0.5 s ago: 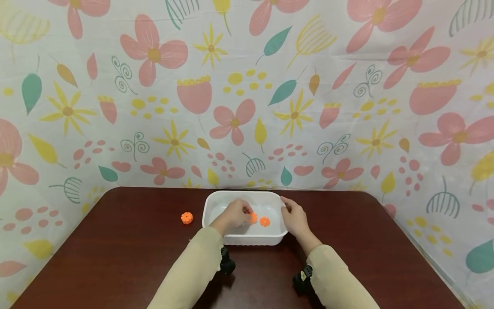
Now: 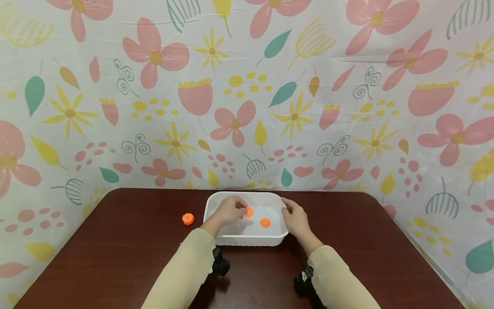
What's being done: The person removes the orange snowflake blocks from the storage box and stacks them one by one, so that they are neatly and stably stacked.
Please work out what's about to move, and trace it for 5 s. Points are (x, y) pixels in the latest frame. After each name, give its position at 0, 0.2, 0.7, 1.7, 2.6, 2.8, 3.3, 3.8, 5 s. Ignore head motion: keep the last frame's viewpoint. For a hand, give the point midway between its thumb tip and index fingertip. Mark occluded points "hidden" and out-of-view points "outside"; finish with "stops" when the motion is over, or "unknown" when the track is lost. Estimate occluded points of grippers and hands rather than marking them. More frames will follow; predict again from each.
orange snowflake block: (249, 212) (245, 210) (239, 207) (219, 203) (198, 204) (194, 206) (189, 209) (187, 215) (188, 217)
left hand: (256, 210) (253, 208) (246, 205) (226, 200) (203, 200) (200, 202) (195, 207) (192, 212) (196, 203)

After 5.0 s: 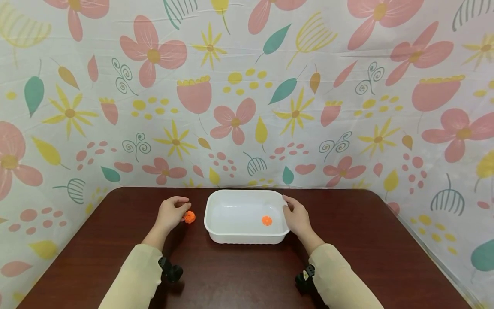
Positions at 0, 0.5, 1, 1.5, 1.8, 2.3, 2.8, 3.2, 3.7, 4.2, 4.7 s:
orange snowflake block: (267, 221) (267, 221) (267, 221) (267, 221) (267, 221) (267, 221) (267, 221) (266, 224) (264, 223) (259, 219) (253, 210)
left hand: (197, 202) (211, 197) (224, 195) (237, 197) (247, 202) (275, 215) (275, 223) (272, 227) (271, 224) (266, 216) (260, 207)

